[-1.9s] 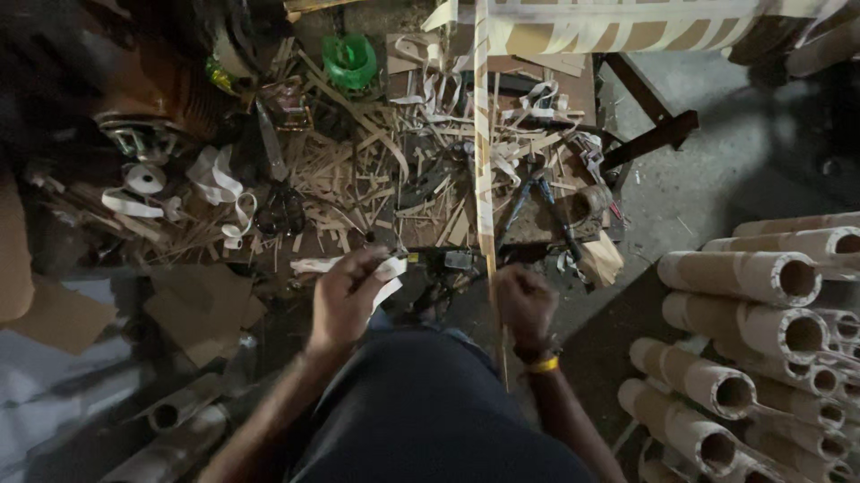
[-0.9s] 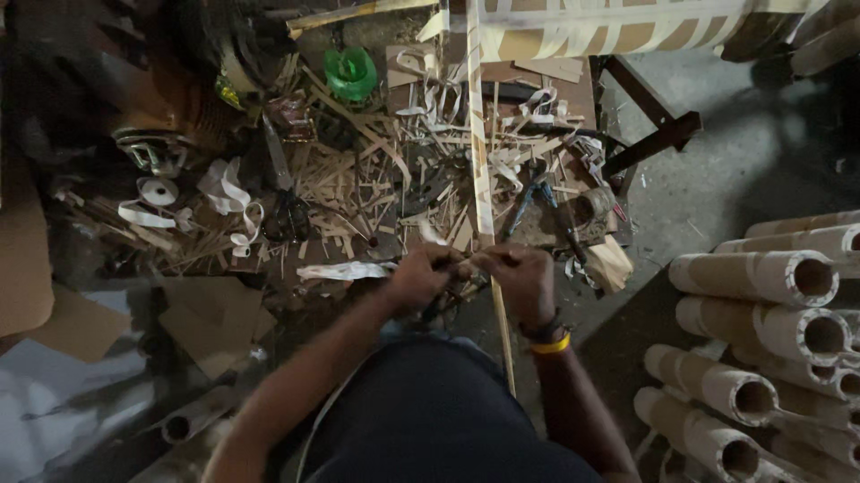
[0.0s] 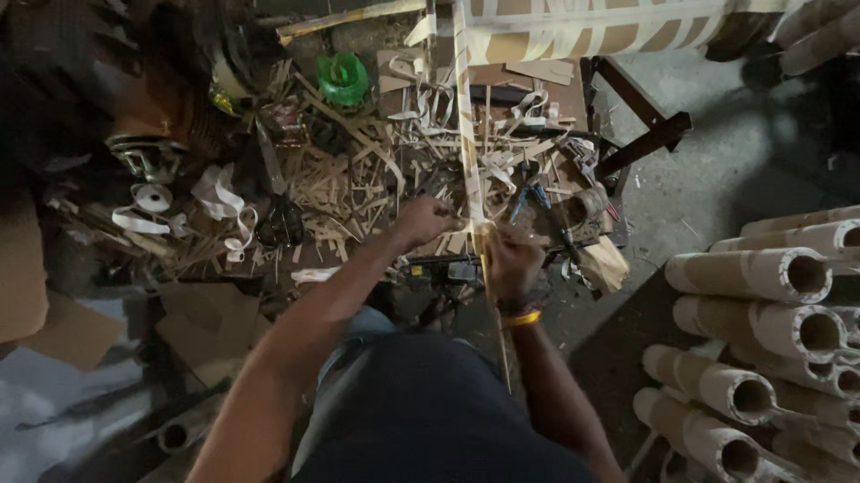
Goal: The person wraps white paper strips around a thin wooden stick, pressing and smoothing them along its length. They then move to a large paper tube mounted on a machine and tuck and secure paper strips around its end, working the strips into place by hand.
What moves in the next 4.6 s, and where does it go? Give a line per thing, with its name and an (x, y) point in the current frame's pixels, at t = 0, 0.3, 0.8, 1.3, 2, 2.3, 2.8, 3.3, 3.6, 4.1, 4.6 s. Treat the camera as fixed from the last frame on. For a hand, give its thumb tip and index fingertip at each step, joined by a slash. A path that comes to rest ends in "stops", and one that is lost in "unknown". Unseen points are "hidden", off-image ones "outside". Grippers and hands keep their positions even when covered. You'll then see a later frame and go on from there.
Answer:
white paper strip: (469, 227) (460, 238) (455, 231) (459, 236) (533, 269) (487, 230) (462, 247) (460, 241) (451, 244) (449, 246) (495, 261)
left hand: (468, 226)/(459, 221) (480, 223)/(464, 220) (447, 232)/(436, 234) (458, 254)/(446, 262) (603, 385)/(611, 371) (477, 224)/(468, 208) (475, 236)/(452, 241) (451, 247)/(438, 250) (432, 256)/(424, 256) (422, 261)/(431, 246) (537, 310)/(526, 307)
right hand: (497, 223)/(489, 220) (461, 252)/(467, 247) (472, 226)/(466, 231) (466, 228)/(465, 230) (483, 220)/(465, 220) (471, 222)/(460, 228) (486, 240)/(468, 242) (469, 246)/(481, 252) (467, 244)/(477, 249) (471, 237)/(474, 240) (470, 252)/(471, 256)

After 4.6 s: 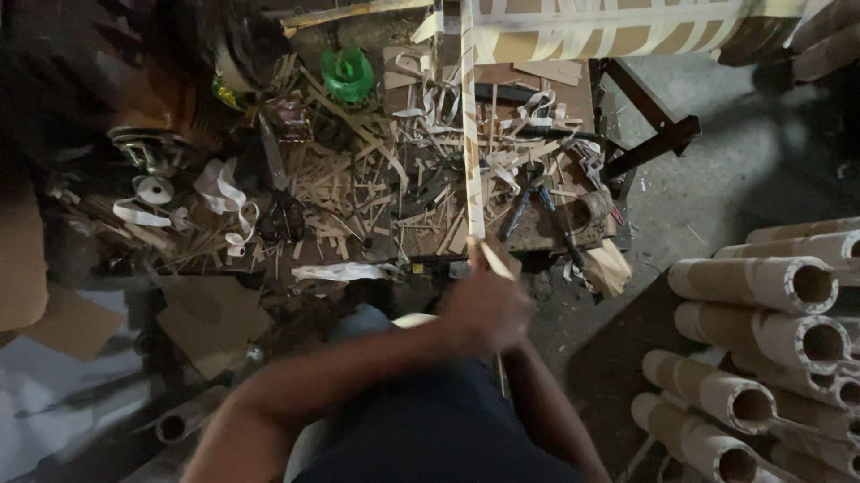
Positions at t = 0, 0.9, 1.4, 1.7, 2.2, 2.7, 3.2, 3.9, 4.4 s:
white paper strip: (496, 263) (498, 253) (462, 268) (451, 277) (456, 259) (451, 252) (454, 250) (468, 252) (469, 248)
thin paper-wrapped stick: (474, 201) (475, 204) (473, 204) (475, 202) (474, 203) (476, 203) (478, 203) (494, 198) (496, 195)
left hand: (536, 313)/(526, 310) (480, 238)/(476, 234) (474, 240)/(472, 226) (473, 243)/(476, 244) (445, 250)/(440, 246) (436, 256)/(424, 260) (426, 255)/(432, 251) (456, 254)/(438, 250) (458, 243)/(439, 249)
right hand: (471, 253)/(472, 257) (495, 239)/(487, 232) (428, 270)/(415, 279) (427, 317)/(429, 325) (476, 257)/(474, 248) (470, 253)/(489, 231) (479, 274)/(485, 279) (497, 260)/(503, 269) (492, 251)/(505, 231)

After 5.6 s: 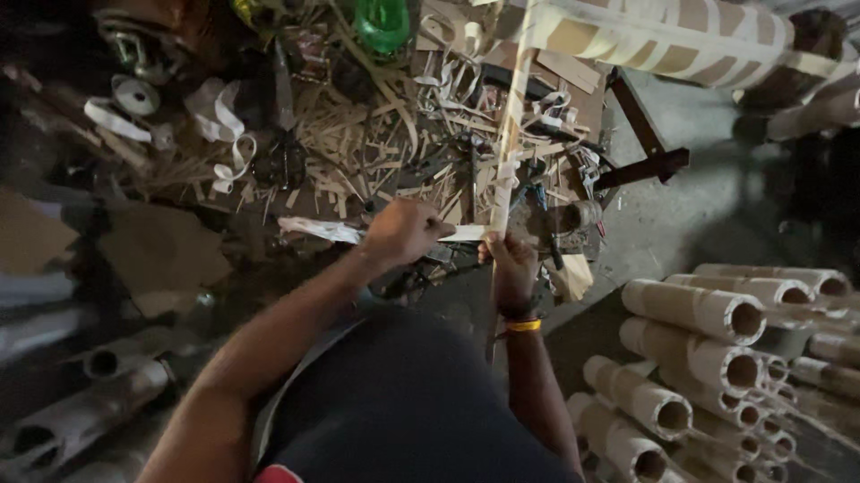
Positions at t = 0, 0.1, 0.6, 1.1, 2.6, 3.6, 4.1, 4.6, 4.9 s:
white paper strip: (464, 233) (462, 233) (435, 231) (412, 228) (449, 226) (424, 244) (435, 236) (419, 248) (427, 245)
thin paper-wrapped stick: (504, 184) (499, 184) (476, 184) (462, 183) (448, 173) (450, 174) (465, 180) (476, 183) (474, 182)
left hand: (456, 231)/(430, 229) (448, 231)/(423, 233) (417, 228)/(402, 231) (398, 224)/(374, 226) (529, 267)/(517, 265) (437, 230)/(447, 226) (430, 234)/(436, 222) (440, 239)/(417, 237) (410, 252)/(402, 245)
right hand: (493, 234)/(485, 239) (489, 240)/(485, 246) (469, 251)/(475, 255) (462, 243)/(454, 249) (472, 236)/(452, 241) (437, 225)/(427, 245) (461, 220)/(458, 226) (475, 230)/(460, 235) (470, 230)/(456, 244)

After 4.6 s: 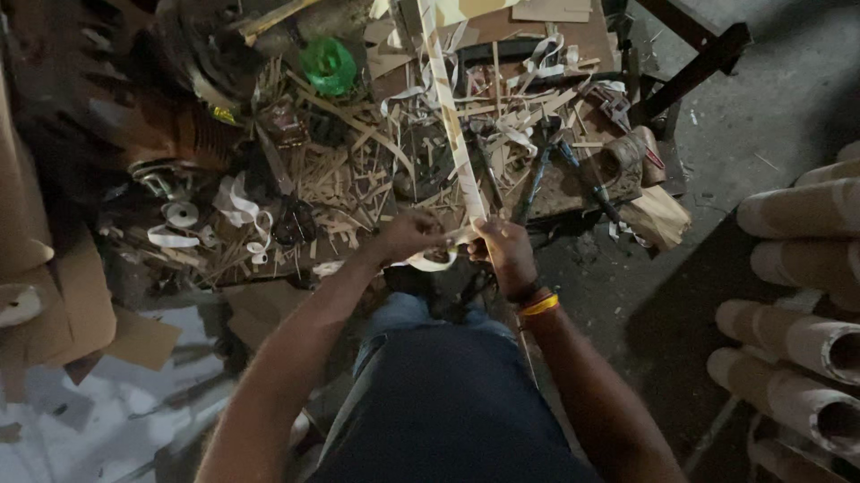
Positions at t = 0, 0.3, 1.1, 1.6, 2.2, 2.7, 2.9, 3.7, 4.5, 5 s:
white paper strip: (438, 255) (451, 248) (457, 242) (458, 236) (466, 251) (520, 227) (520, 227) (534, 212) (491, 226) (510, 217)
left hand: (454, 239)/(435, 245) (434, 261)/(429, 256) (466, 238)/(462, 236) (438, 240)/(436, 244) (464, 264)/(458, 273) (484, 254)/(481, 249) (474, 224)/(467, 210) (482, 229)/(476, 231) (480, 226)/(476, 225) (470, 223)/(475, 229)
right hand: (481, 220)/(471, 230) (479, 221)/(472, 239) (483, 221)/(477, 238) (489, 223)/(484, 245) (474, 243)/(492, 220) (518, 207)/(501, 213) (529, 205)/(511, 213) (587, 190)/(584, 182) (502, 229)/(492, 214) (523, 214)/(518, 210)

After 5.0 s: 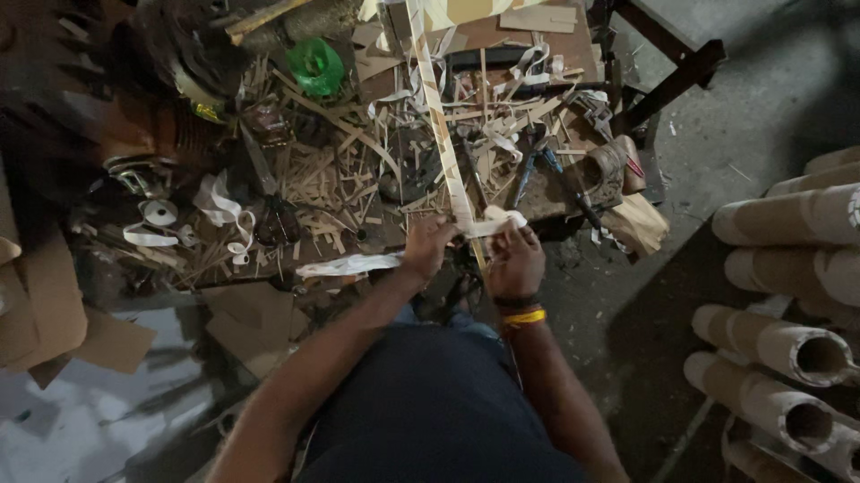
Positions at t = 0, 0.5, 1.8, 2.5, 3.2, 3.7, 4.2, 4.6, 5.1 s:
white paper strip: (494, 221) (461, 258) (516, 238) (457, 284) (471, 265) (530, 282) (476, 273) (473, 271) (506, 292)
left hand: (455, 227)/(460, 233) (470, 243)/(471, 231) (497, 325)/(490, 309) (489, 248)/(480, 242) (469, 278)/(457, 291) (533, 328)/(511, 332) (483, 259)/(484, 251) (476, 280)/(466, 287) (528, 338)/(512, 342)
right hand: (508, 218)/(502, 214) (458, 244)/(458, 254) (486, 230)/(472, 231) (489, 268)/(469, 283) (490, 265)/(484, 250) (495, 254)/(485, 253) (473, 257)/(471, 267) (497, 279)/(490, 286) (499, 278)/(498, 262)

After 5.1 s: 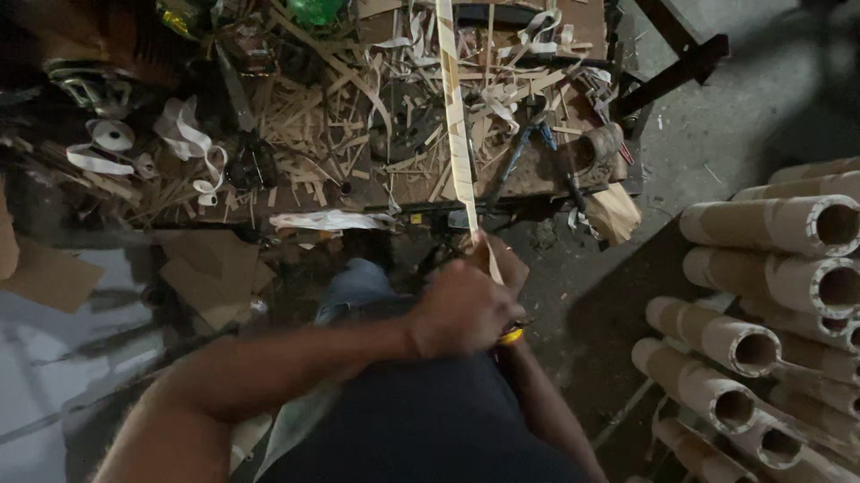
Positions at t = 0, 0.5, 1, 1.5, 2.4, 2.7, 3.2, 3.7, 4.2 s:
white paper strip: (493, 266) (470, 246) (461, 257) (497, 234) (492, 265) (518, 259) (506, 260) (494, 260) (482, 260)
left hand: (510, 313)/(493, 316) (478, 240)/(485, 228) (457, 273)/(448, 277) (484, 275)/(468, 266) (492, 270)/(492, 263) (510, 266)/(518, 264) unknown
right hand: (483, 251)/(484, 235) (464, 228)/(463, 236) (473, 265)/(482, 254) (483, 247)/(472, 251) (462, 278)/(462, 294) (529, 132)/(528, 125) (350, 38)/(357, 0) (389, 83)/(396, 88) (521, 268)/(521, 267)

